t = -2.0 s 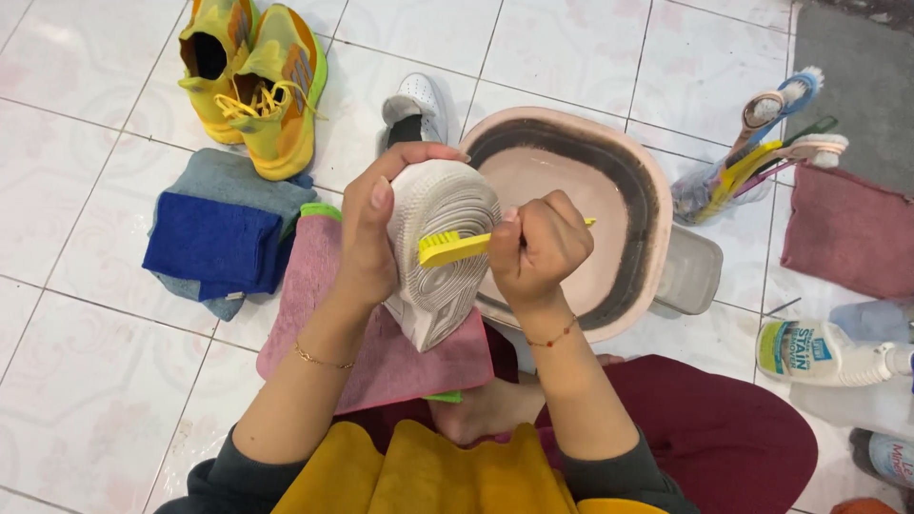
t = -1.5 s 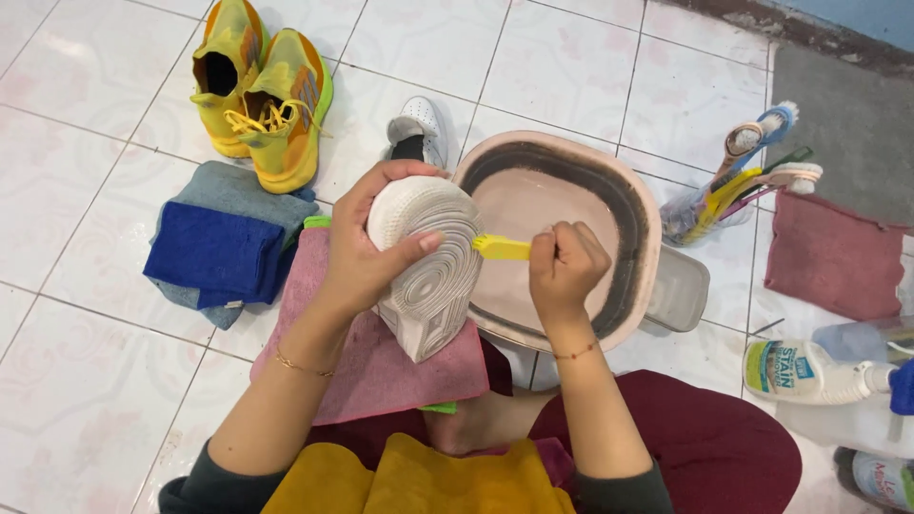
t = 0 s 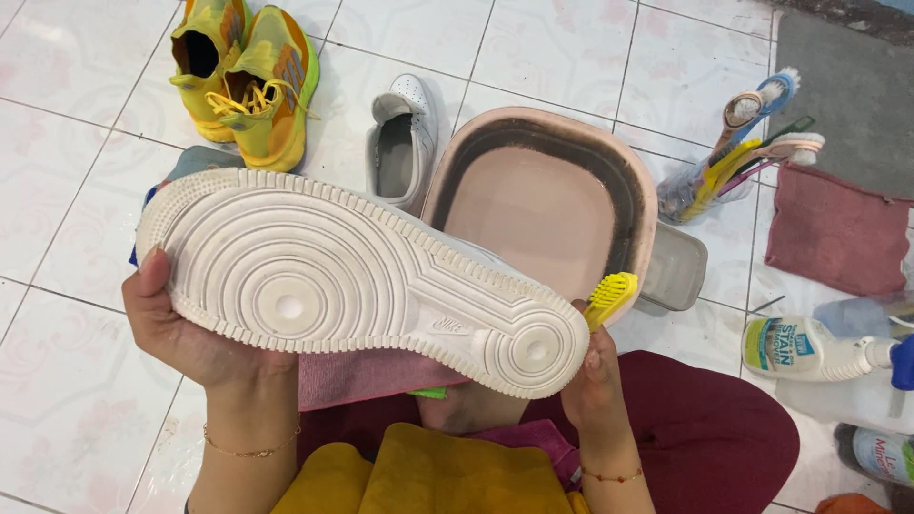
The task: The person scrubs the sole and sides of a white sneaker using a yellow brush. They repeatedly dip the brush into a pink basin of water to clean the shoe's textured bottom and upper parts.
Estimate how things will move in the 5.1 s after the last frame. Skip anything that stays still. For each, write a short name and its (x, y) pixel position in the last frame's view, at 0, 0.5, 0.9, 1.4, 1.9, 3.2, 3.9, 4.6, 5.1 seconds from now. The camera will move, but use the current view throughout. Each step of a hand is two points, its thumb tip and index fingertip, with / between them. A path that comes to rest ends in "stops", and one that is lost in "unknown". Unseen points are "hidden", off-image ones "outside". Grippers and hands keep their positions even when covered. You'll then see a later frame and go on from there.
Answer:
white sneaker: (364, 281) (366, 283) (371, 286) (363, 282) (350, 240) (348, 252) (355, 260) stops
yellow brush: (596, 317) (581, 320) (586, 329) (576, 334) (477, 316) (501, 281) (479, 290) (492, 265) (490, 269)
left hand: (159, 261)/(184, 186) (170, 263)/(184, 174) (167, 242)/(214, 185) (127, 242)/(194, 160) (297, 232)/(228, 150) (284, 250)/(229, 184) (301, 257)/(231, 164) (299, 250)/(221, 157) (305, 256)/(226, 164)
right hand: (588, 356)/(558, 315) (570, 354)/(540, 319) (576, 381)/(549, 323) (562, 393)/(542, 328) (468, 293)/(488, 312) (503, 259)/(517, 280) (479, 264)/(496, 284) (488, 237)/(503, 259) (487, 241)/(501, 262)

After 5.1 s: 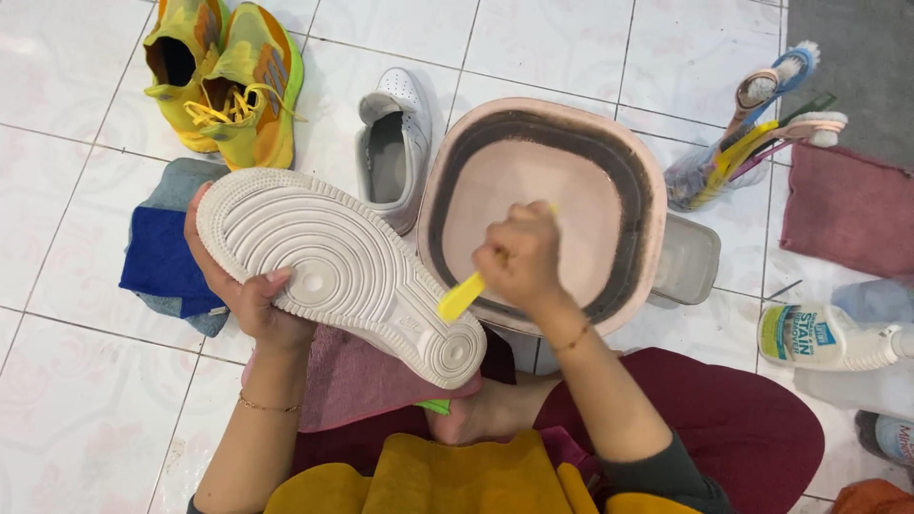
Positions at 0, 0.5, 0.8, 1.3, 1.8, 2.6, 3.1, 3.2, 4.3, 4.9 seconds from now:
white sneaker: (343, 274) (339, 272) (333, 280) (320, 281) (323, 275) (331, 274) (301, 342) (293, 371) (349, 341) (317, 307)
yellow brush: (488, 271) (511, 255) (500, 289) (523, 289) (521, 302) (525, 308) (523, 304) (514, 308) (539, 292) (453, 338)
left hand: (289, 276)/(199, 185) (289, 274)/(195, 183) (273, 280)/(196, 183) (258, 286)/(251, 274) (251, 290)/(181, 206) (269, 293)/(184, 211) (195, 368)/(156, 265) (103, 379)/(189, 291) (46, 294)/(172, 279) (70, 287)/(181, 266)
right hand: (484, 243)/(500, 264) (513, 227)/(528, 249) (499, 262)/(513, 280) (531, 263)/(532, 278) (532, 278)/(536, 298) (535, 287)/(536, 303) (530, 286)/(531, 326) (519, 290)/(519, 333) (552, 281)/(544, 315) (451, 311)/(455, 319)

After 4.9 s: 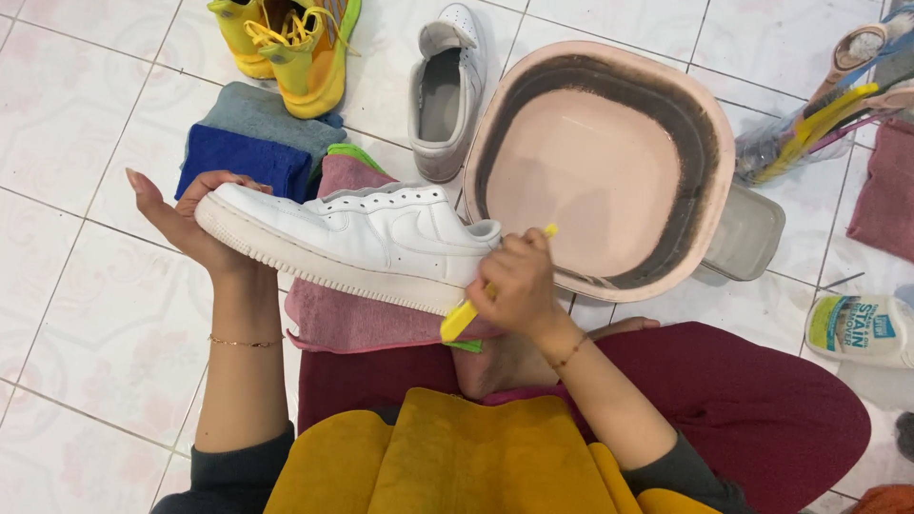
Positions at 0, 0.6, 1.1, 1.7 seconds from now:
white sneaker: (357, 246) (347, 248) (352, 260) (377, 317)
yellow brush: (488, 293) (472, 285) (452, 279) (503, 299)
left hand: (127, 195)/(230, 189) (123, 195)/(226, 191) (138, 204)/(281, 191) (389, 423)/(376, 273)
right hand: (489, 265)/(493, 273) (462, 265)/(469, 274) (448, 241)/(472, 272) (512, 248)/(519, 290)

